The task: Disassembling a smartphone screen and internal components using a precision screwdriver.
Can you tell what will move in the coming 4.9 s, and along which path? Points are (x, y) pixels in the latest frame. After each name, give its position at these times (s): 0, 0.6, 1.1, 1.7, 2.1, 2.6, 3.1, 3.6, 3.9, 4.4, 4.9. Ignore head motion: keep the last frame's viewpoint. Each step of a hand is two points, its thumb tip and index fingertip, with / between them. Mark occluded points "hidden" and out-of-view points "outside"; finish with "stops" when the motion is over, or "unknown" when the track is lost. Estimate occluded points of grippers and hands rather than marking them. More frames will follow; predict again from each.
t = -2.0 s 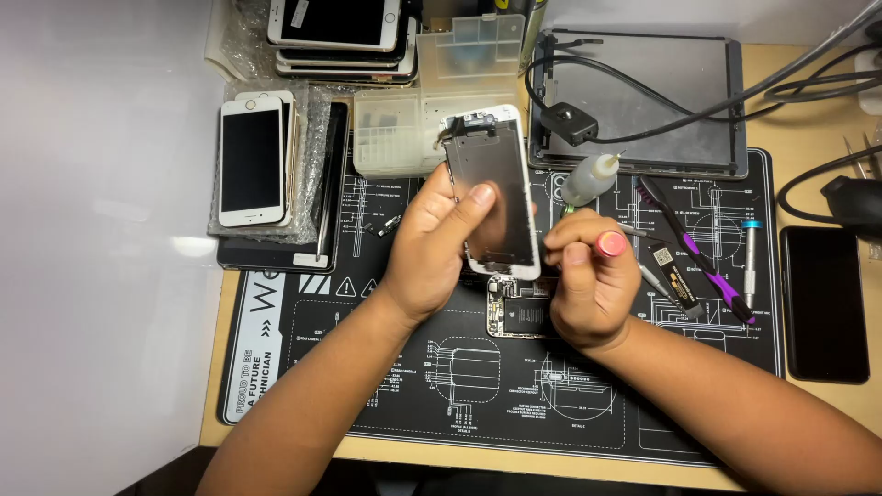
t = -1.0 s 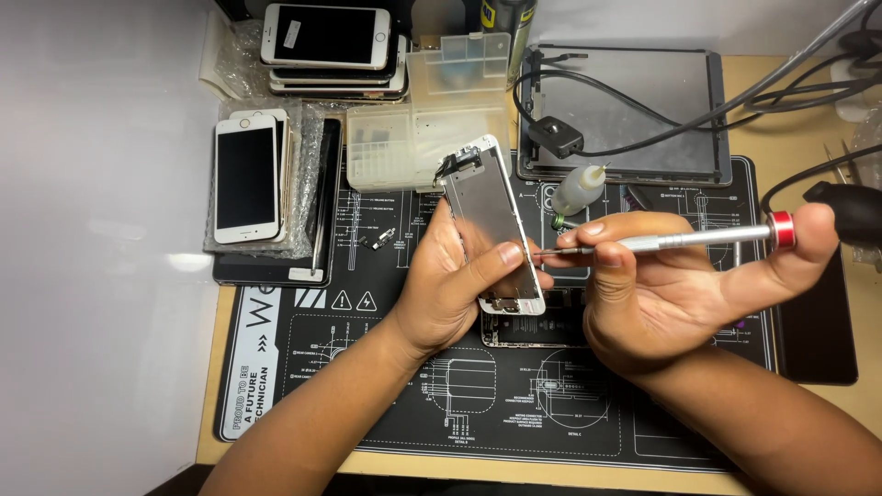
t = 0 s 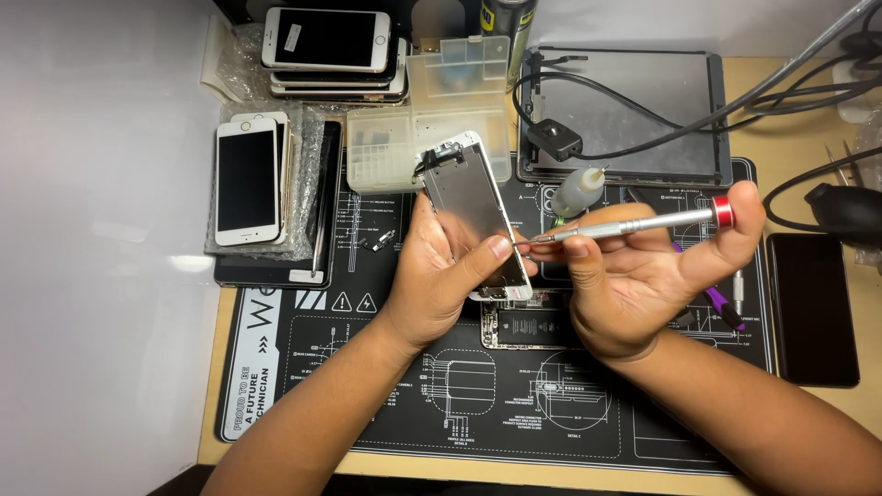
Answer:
white phone screen assembly: (475, 218) (481, 222) (481, 225) (481, 223) (478, 222) (478, 221) (477, 206) (493, 222) (499, 223) (486, 223) (593, 221)
silver precision screwdriver with red cap: (630, 226) (633, 230) (636, 224) (637, 225) (635, 221) (636, 216) (644, 211) (618, 212) (629, 216) (581, 246) (623, 285)
left hand: (506, 244)/(468, 221) (516, 249)/(481, 211) (522, 251)/(475, 226) (522, 248)/(474, 227) (516, 246)/(470, 228) (517, 246)/(476, 217) (509, 236)/(486, 204) (528, 252)/(514, 230) (521, 246)/(515, 242) (478, 220)/(471, 216) (432, 170)/(434, 157)
right hand: (578, 239)/(739, 206) (595, 235)/(742, 212) (610, 231)/(737, 192) (617, 235)/(748, 194) (597, 226)/(740, 187) (603, 230)/(746, 181) (606, 219)/(760, 177) (585, 217)/(721, 173) (601, 225)/(742, 183) (536, 254)/(545, 226) (601, 255)/(602, 243)

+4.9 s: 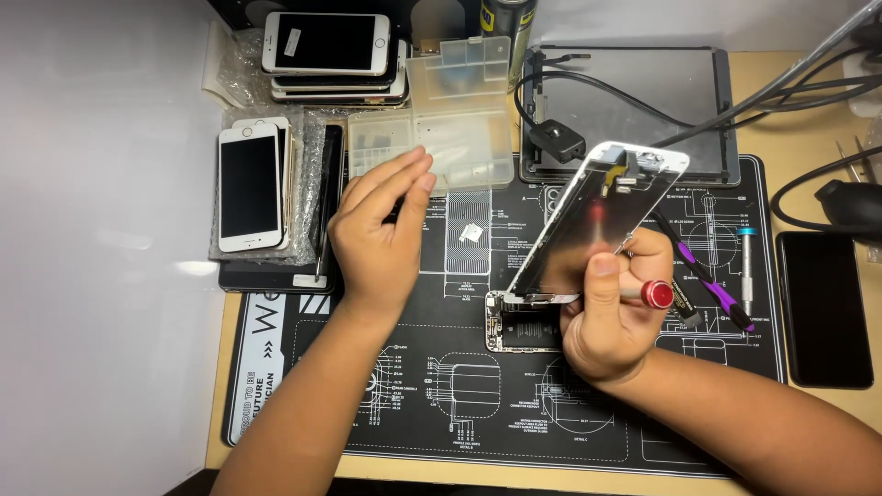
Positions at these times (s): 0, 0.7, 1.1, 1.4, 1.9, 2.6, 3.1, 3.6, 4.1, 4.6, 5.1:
white phone screen assembly: (595, 225) (576, 222) (535, 213) (474, 189) (457, 188) (483, 203) (480, 202) (475, 199) stops
silver precision screwdriver with red cap: (627, 289) (618, 285) (593, 270) (583, 245) (675, 266) (661, 249) (654, 244) (641, 233) (636, 226) (637, 225) (633, 219)
left hand: (431, 176)/(433, 163) (424, 183)/(430, 173) (484, 244)/(490, 211) (478, 215)/(487, 199) (498, 250)/(464, 186) (523, 267)/(491, 208) (524, 263)/(486, 212) (524, 253)/(483, 200) stops
right hand: (604, 258)/(605, 246) (594, 252)/(595, 243) (563, 240)/(567, 231) (568, 239)/(536, 239) (636, 267)/(671, 225) (620, 254)/(779, 230) (611, 249)/(755, 220) (605, 236)/(740, 208) (616, 232)/(740, 193) (624, 237)/(733, 184) (595, 220)/(728, 178)

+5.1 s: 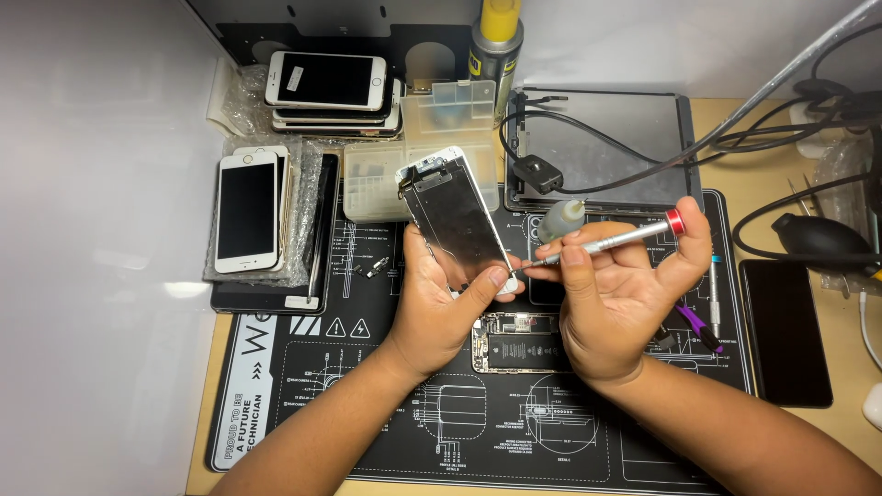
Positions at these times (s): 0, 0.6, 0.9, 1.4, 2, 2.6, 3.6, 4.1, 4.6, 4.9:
white phone screen assembly: (456, 225) (458, 224) (458, 224) (456, 222) (458, 213) (485, 237) (532, 261) (528, 268) (523, 250) (507, 248)
silver precision screwdriver with red cap: (602, 245) (601, 240) (599, 238) (596, 237) (606, 237) (591, 240) (587, 255) (582, 256) (578, 264) (578, 270)
left hand: (503, 271)/(464, 228) (503, 273)/(464, 228) (502, 273)/(462, 225) (501, 272)/(461, 225) (473, 253)/(414, 193) (506, 274)/(501, 265) (454, 239)/(458, 246) (408, 209)/(411, 209) (441, 235)/(443, 218) (464, 265)/(459, 243)
right hand: (569, 246)/(681, 210) (565, 248)/(678, 203) (581, 249)/(678, 199) (568, 249)/(674, 201) (570, 242)/(683, 200) (562, 244)/(667, 200) (566, 247)/(555, 261) (558, 260)/(548, 275) (546, 252)/(548, 252) (527, 266)/(538, 258)

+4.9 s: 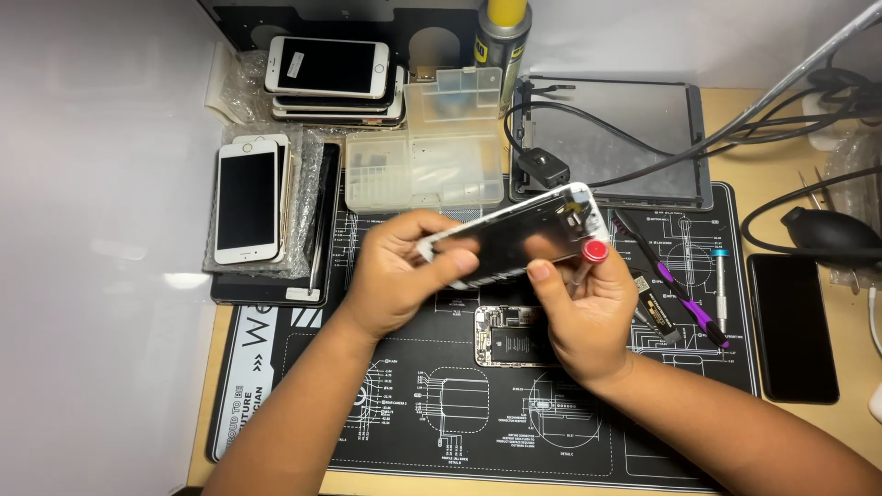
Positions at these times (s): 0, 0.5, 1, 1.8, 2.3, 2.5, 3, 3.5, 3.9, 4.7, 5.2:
white phone screen assembly: (513, 241) (427, 271) (422, 268) (423, 274) (432, 279) (436, 279) (465, 292) (480, 307) (492, 322) (485, 330) (484, 330)
silver precision screwdriver with red cap: (586, 265) (634, 285) (575, 261) (556, 246) (559, 244) (560, 243) (588, 260) (605, 283) (613, 295) stops
left hand: (469, 258)/(464, 236) (436, 235)/(436, 209) (446, 239)/(453, 198) (454, 241)/(461, 213) (466, 246)/(471, 221) (468, 245)/(473, 224) (505, 266)/(507, 244) (521, 284)/(524, 259) (535, 295)/(537, 268) (518, 297)/(526, 274) (527, 301)/(533, 276)
right hand: (533, 260)/(545, 252) (647, 280)/(611, 282) (578, 271)/(567, 247) (528, 249)/(522, 234) (531, 251)/(526, 237) (533, 250)/(528, 237) (561, 267)/(551, 248) (580, 289)/(574, 270) (592, 288)/(571, 286) (587, 296)/(572, 292) (583, 305)/(580, 290)

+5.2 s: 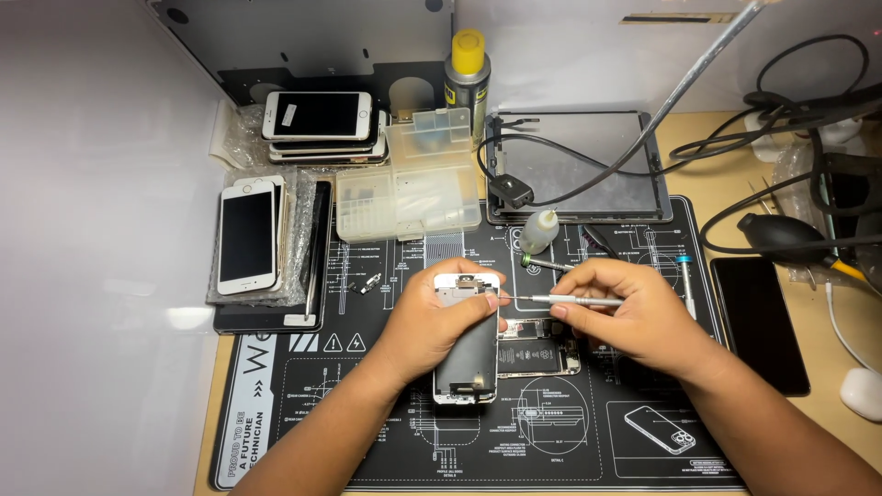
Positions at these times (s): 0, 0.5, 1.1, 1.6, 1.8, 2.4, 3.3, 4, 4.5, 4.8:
white phone screen assembly: (466, 338) (468, 341) (467, 339) (467, 333) (470, 329) (477, 339) (508, 319) (509, 325) (513, 314) (515, 299)
silver precision screwdriver with red cap: (579, 300) (581, 301) (579, 299) (583, 292) (588, 290) (584, 293) (568, 277) (568, 284) (580, 280) (596, 275)
left hand: (502, 308)/(507, 286) (505, 310)/(512, 288) (506, 310)/(515, 286) (492, 296)/(495, 269) (491, 292)/(482, 262) (502, 294)/(501, 284) (503, 282)/(500, 271) (401, 228)/(404, 224) (409, 230)/(416, 217) (517, 290)/(518, 277)
right hand: (557, 311)/(553, 298) (562, 309)/(555, 291) (566, 308)/(555, 290) (566, 300)/(557, 285) (566, 293)/(556, 284) (559, 291)/(548, 286) (526, 324)/(577, 318) (527, 329)/(583, 327) (536, 319)/(591, 319) (539, 309)/(597, 316)

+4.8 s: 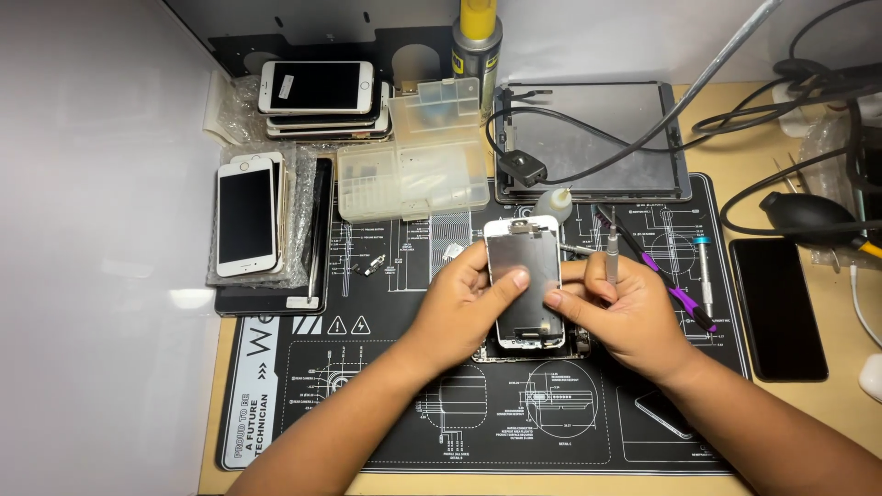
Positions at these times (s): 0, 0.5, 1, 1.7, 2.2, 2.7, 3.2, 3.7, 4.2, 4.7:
white phone screen assembly: (525, 282) (475, 251) (468, 236) stops
silver precision screwdriver with red cap: (612, 258) (596, 280) (592, 288) stops
left hand: (527, 273)/(528, 259) (502, 271)/(464, 212) (494, 266)/(472, 205) (501, 272)/(472, 211) (501, 274)/(473, 215) (508, 285)/(478, 220) stops
right hand: (550, 294)/(611, 301) (587, 275)/(575, 287) (581, 297)/(574, 278) (574, 295)/(564, 278) (572, 300)/(562, 281) (569, 295)/(558, 284) (571, 297)/(563, 291) (576, 293)/(566, 290) (571, 317)/(558, 280) (574, 290)/(560, 280)

